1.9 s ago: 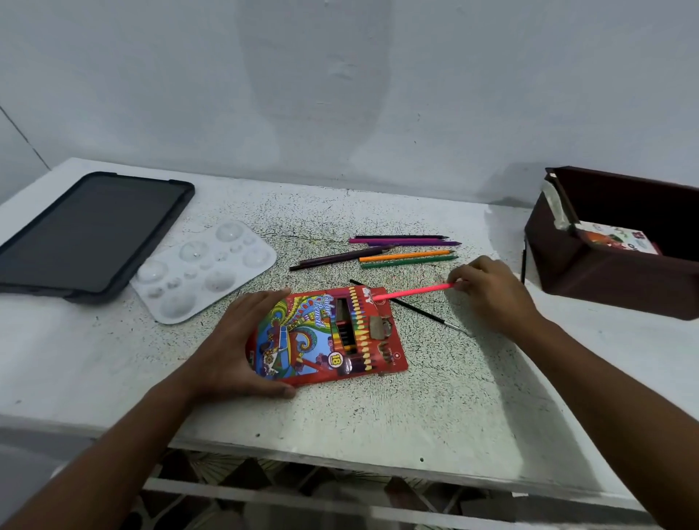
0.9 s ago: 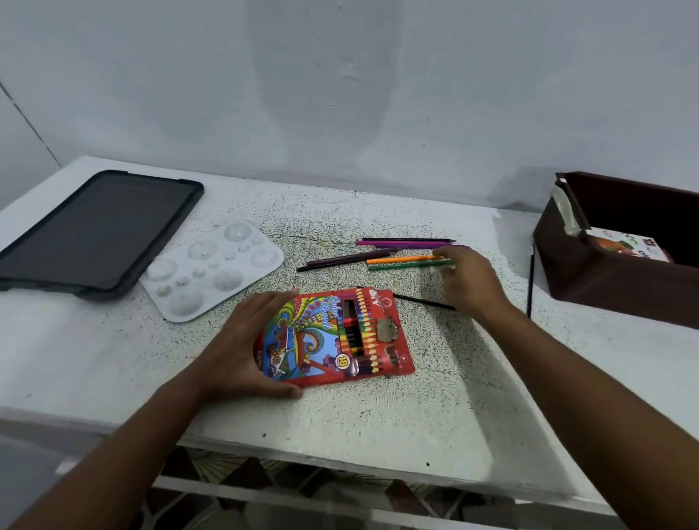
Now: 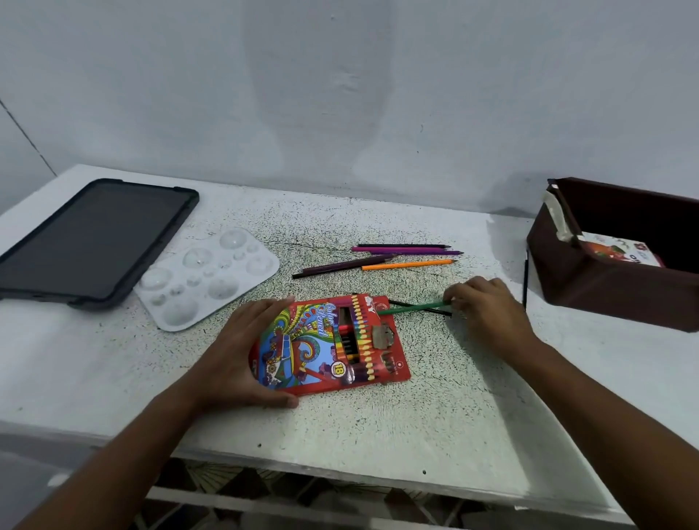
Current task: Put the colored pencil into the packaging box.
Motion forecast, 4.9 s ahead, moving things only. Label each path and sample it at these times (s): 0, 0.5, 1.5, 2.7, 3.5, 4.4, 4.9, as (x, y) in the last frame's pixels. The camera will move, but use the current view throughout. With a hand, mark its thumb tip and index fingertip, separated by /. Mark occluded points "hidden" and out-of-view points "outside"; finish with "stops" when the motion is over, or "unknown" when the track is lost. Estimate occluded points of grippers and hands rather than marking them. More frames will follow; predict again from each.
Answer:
orange pencil: (408, 264) (408, 264) (413, 283) hidden hidden hidden hidden
dark brown pencil: (336, 269) (336, 269) (336, 269) (336, 269) (349, 277) (405, 306) hidden
right hand: (457, 304)/(445, 299) (393, 315)/(376, 308) (455, 286)/(450, 281) (391, 297)/(374, 299) (396, 277)/(386, 267) (427, 303)/(415, 298) (378, 299)/(366, 294)

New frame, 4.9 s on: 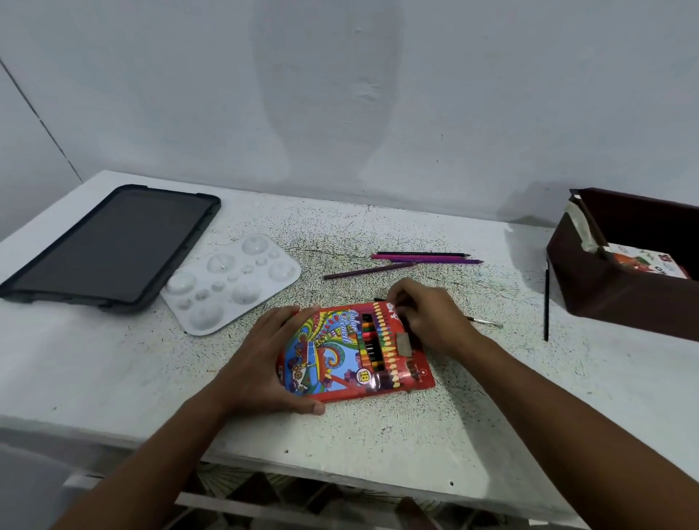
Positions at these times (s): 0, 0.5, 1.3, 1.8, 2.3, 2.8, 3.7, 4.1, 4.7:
maroon pencil: (369, 270) (368, 276) (441, 309) (413, 314) hidden hidden hidden hidden hidden
purple pencil: (436, 261) (436, 261) (436, 261) (436, 261) (436, 261) (438, 262) (449, 317) (413, 327) hidden
right hand: (401, 307)/(389, 302) (408, 275)/(394, 259) (482, 305)/(474, 300) (437, 319)/(418, 307) (407, 304)/(397, 297) (481, 266)/(475, 256) (502, 317)/(489, 312) (425, 325)/(416, 324) (449, 262)/(438, 251)

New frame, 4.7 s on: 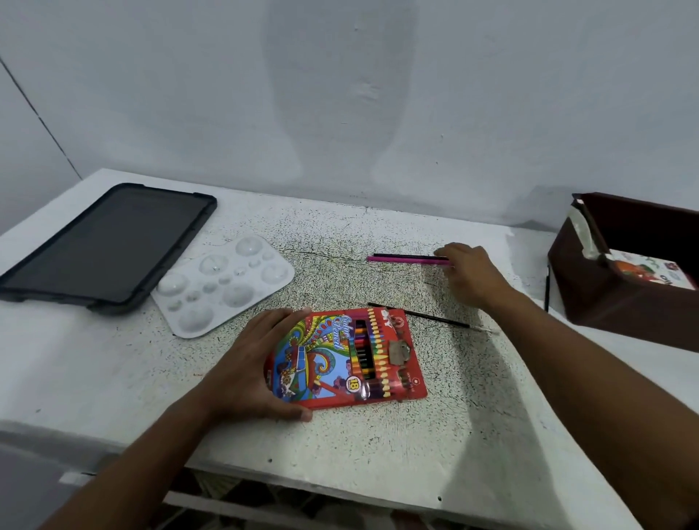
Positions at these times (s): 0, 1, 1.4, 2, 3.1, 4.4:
black pencil: (418, 256) (453, 285) (486, 311) (464, 327) hidden hidden
magenta pencil: (414, 260) (441, 287) (471, 311) (462, 306) (469, 309) hidden
left hand: (313, 414)/(311, 306) (313, 414)/(311, 307) (314, 416)/(313, 308) (314, 416)/(311, 306) (313, 416)/(310, 308) (357, 331)/(356, 296)
right hand: (446, 266)/(435, 255) (488, 292)/(479, 290) (523, 324)/(514, 319) (506, 331)/(495, 321) (514, 325)/(507, 320) (400, 339)/(393, 343)

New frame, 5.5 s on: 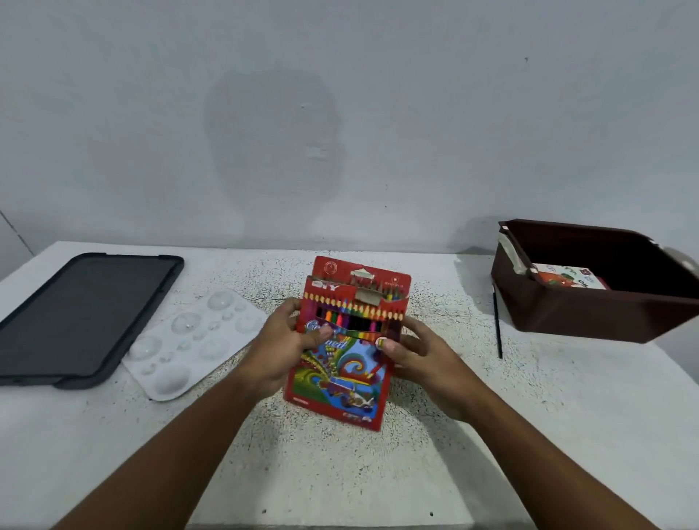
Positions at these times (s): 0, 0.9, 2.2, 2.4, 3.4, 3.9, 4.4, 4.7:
red colored pencil packaging box: (347, 343) (379, 347) (385, 344) (385, 339) (385, 336) (380, 333) stops
left hand: (332, 331)/(321, 312) (374, 372)/(367, 344) (388, 360)/(371, 328) (388, 354)/(374, 326) (386, 353)/(374, 329) stops
right hand: (382, 343)/(386, 320) (398, 346)/(395, 324) (398, 341)/(398, 307) (395, 348)/(391, 310) (395, 332)/(402, 289) (400, 339)/(401, 281) (402, 308)/(395, 278) (403, 304)/(399, 275)

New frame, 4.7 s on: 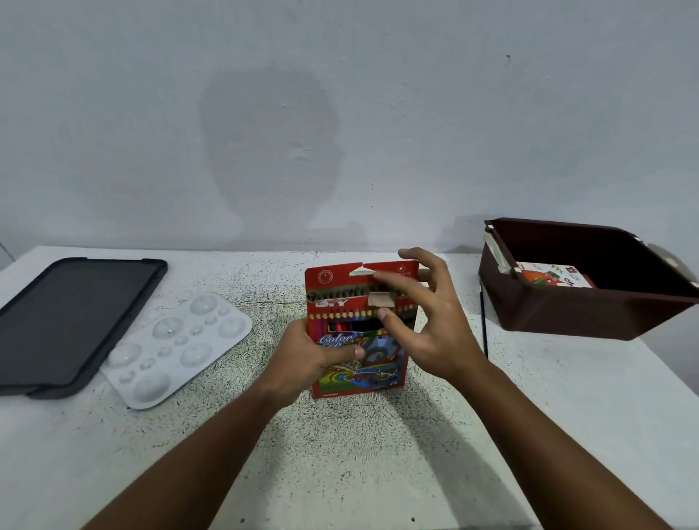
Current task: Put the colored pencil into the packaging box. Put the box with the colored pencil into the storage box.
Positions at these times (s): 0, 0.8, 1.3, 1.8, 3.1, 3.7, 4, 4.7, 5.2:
red colored pencil packaging box: (360, 333) (360, 333) (358, 330) (361, 329) (541, 230) (566, 278) (423, 282) stops
thin black paintbrush: (484, 321) (484, 321) (484, 321) (484, 321) (484, 321) (484, 321) (484, 321) (441, 298) (369, 337)
brown plastic storage box: (580, 279) (580, 279) (580, 279) (580, 279) (580, 279) (580, 279) (584, 278) (561, 281) (483, 278)
left hand: (362, 357)/(352, 329) (362, 354)/(354, 329) (359, 358)/(351, 333) (359, 354)/(350, 334) (489, 228)/(483, 216) (534, 263)/(535, 251) (472, 259)/(476, 254) (431, 320)/(426, 307) (358, 335)/(355, 327)
right hand: (382, 307)/(377, 277) (385, 305)/(382, 279) (382, 317)/(404, 249) (381, 322)/(386, 284) (597, 233)/(597, 219) (606, 286)/(621, 277) (635, 256)/(643, 253) (603, 276)/(621, 260) (530, 272)/(548, 260)

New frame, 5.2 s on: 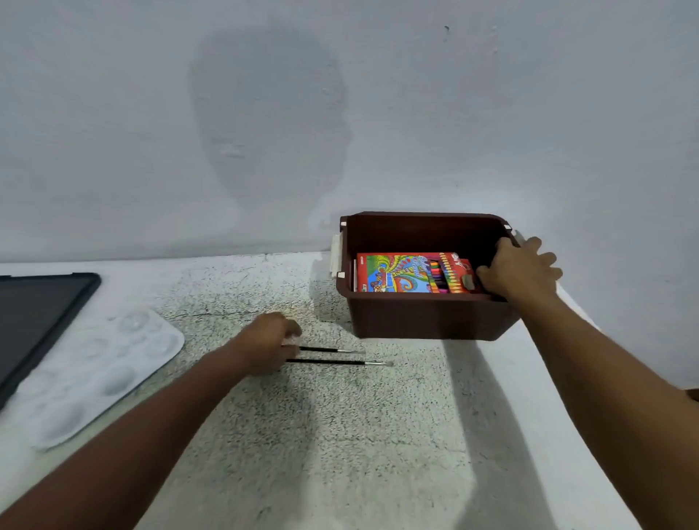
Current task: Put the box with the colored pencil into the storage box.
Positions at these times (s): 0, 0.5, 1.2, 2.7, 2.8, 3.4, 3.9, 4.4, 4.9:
thin black paintbrush: (327, 362) (333, 367) (319, 312) (389, 255) (385, 247) hidden hidden hidden hidden
thin black paintbrush: (309, 349) (312, 366) (301, 319) (380, 236) (379, 233) hidden hidden hidden hidden
brown plastic storage box: (429, 279) (384, 285) (387, 285) (389, 284) (388, 284) (384, 284) (367, 290) (349, 296) (351, 302)
white paint palette: (96, 375) (96, 375) (96, 375) (96, 375) (96, 375) (96, 375) (96, 375) (126, 329) (303, 231)
left hand: (298, 347)/(298, 337) (299, 361)/(302, 362) (291, 324)/(301, 325) (361, 244)/(366, 235) (360, 244)/(367, 233) (317, 230)/(321, 225) (190, 349)/(184, 333) (177, 311)/(177, 298) (327, 245)/(349, 229)
right hand: (482, 268)/(503, 254) (447, 268)/(462, 257) (450, 254)/(455, 242) (453, 254)/(470, 239) (450, 256)/(470, 239) (447, 263)/(470, 245) (415, 279)/(442, 255) (395, 288)/(423, 261) (444, 274)/(443, 247)

